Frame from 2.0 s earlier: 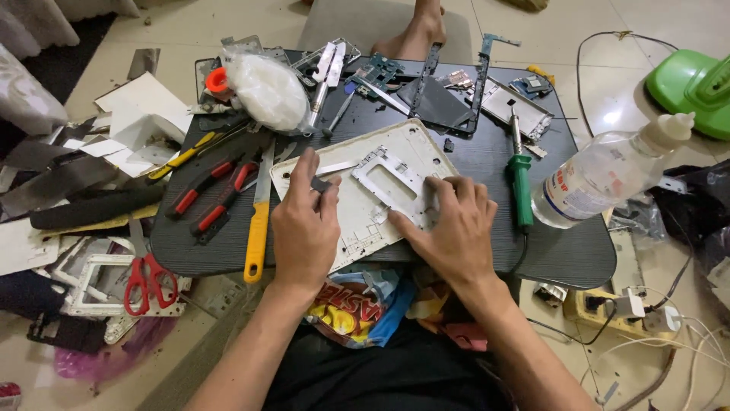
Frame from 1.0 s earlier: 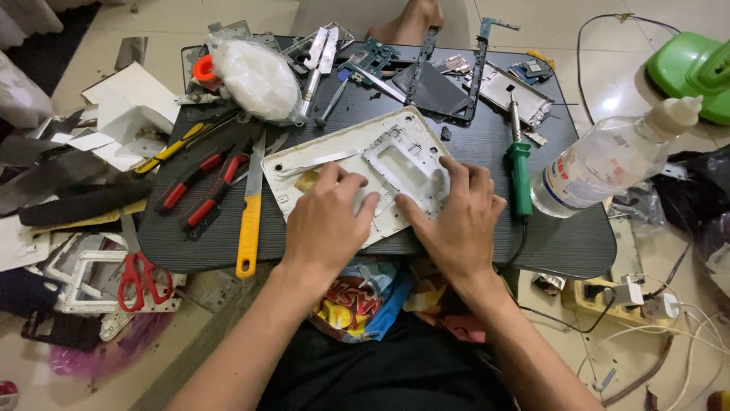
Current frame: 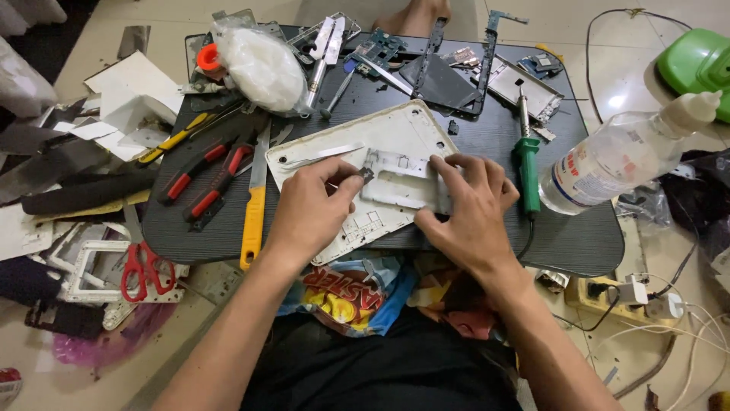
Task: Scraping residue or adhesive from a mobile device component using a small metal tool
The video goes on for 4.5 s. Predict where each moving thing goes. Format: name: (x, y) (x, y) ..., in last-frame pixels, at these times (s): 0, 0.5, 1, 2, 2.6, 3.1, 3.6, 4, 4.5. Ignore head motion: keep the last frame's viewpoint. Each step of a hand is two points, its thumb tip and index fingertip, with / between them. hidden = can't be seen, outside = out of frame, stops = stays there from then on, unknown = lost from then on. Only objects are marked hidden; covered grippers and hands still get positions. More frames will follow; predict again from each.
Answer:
left hand: (357, 181)/(361, 177) (358, 173)/(363, 176) (363, 180)/(361, 185) (368, 187)/(367, 195) stops
right hand: (420, 210)/(429, 159) (376, 207)/(398, 161) stops

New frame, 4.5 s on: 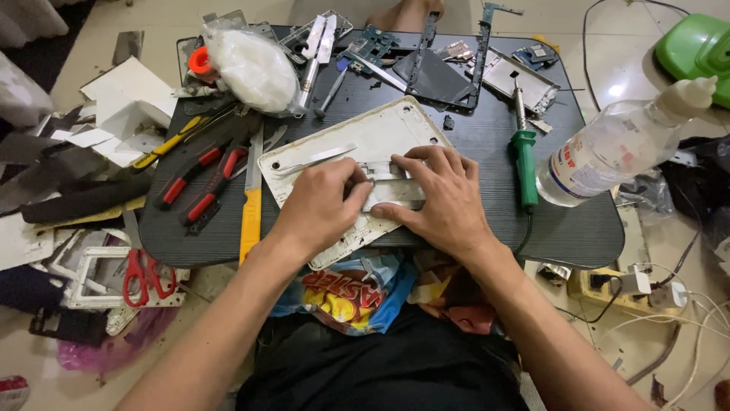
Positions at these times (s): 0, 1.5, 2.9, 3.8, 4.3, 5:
white phone mid-frame: (400, 188) (400, 188) (413, 172) (408, 171) (406, 174) (405, 188)
metal tweezers: (317, 158) (317, 158) (331, 162) (327, 158) (333, 105) (344, 170)
left hand: (365, 183)/(365, 189) (359, 180)/(362, 186) (346, 157)/(344, 149) (328, 167)/(320, 153) (330, 130)/(328, 118) (366, 189)/(358, 173)
right hand: (373, 210)/(393, 158) (372, 210)/(394, 158) (385, 184)/(418, 141) (391, 178)/(410, 153) (377, 195)/(403, 155) (371, 208)/(395, 156)

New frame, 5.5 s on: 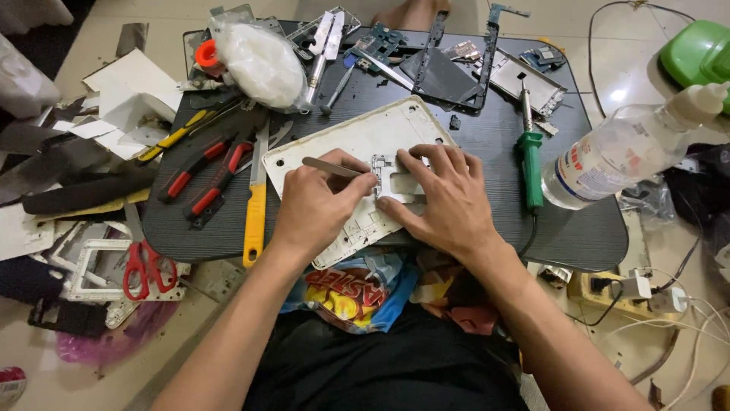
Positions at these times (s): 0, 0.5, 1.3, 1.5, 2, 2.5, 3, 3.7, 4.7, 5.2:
left hand: (371, 175)/(372, 174) (374, 187)/(377, 189) (374, 185)/(375, 190) (374, 187)/(375, 192) (375, 184)/(376, 188) (375, 179)/(376, 183) stops

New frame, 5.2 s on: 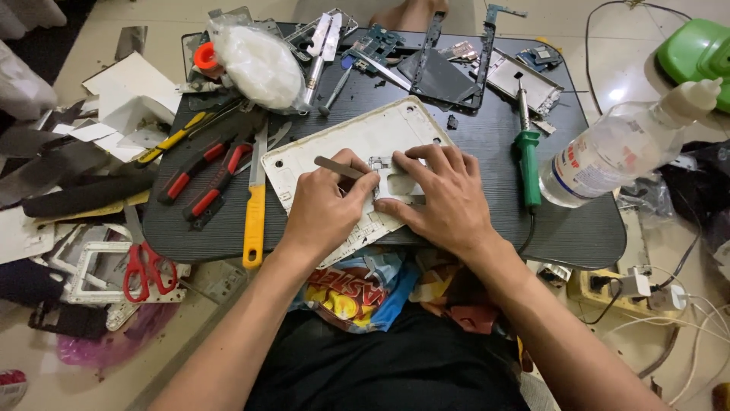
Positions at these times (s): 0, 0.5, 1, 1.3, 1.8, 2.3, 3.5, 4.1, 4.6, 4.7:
metal tweezers: (344, 170) (345, 172) (345, 172) (345, 170) (345, 169) (345, 168) (356, 185) (334, 177) (329, 174) (330, 173)
left hand: (374, 175)/(373, 182) (375, 178)/(374, 183) (375, 180)/(374, 184) (375, 179)/(374, 184) (375, 178)/(374, 183) (374, 178)/(373, 183) (381, 183)/(380, 191) (370, 173)/(359, 168) stops
right hand: (379, 203)/(394, 156) (378, 202)/(394, 155) (379, 203)/(396, 155) (378, 202)/(396, 155) (378, 203)/(396, 155) (377, 203)/(395, 156) (381, 199)/(400, 153) (392, 190)/(415, 149) stops

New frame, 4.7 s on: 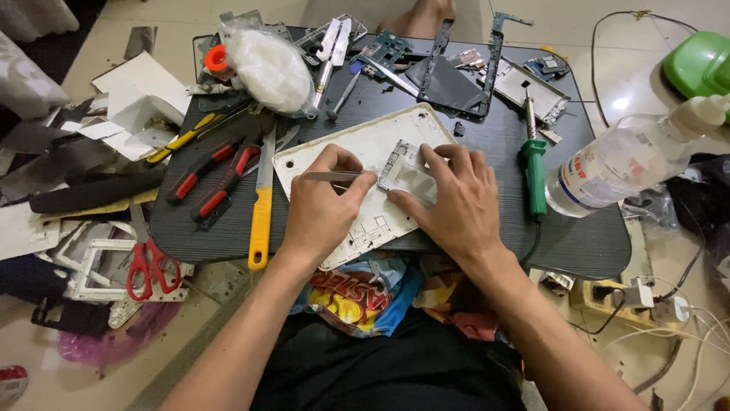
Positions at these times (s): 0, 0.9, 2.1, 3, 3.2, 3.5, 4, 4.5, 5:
left hand: (373, 175)/(360, 171) (373, 177)/(365, 180) stops
right hand: (395, 191)/(423, 149) (392, 197)/(406, 154) stops

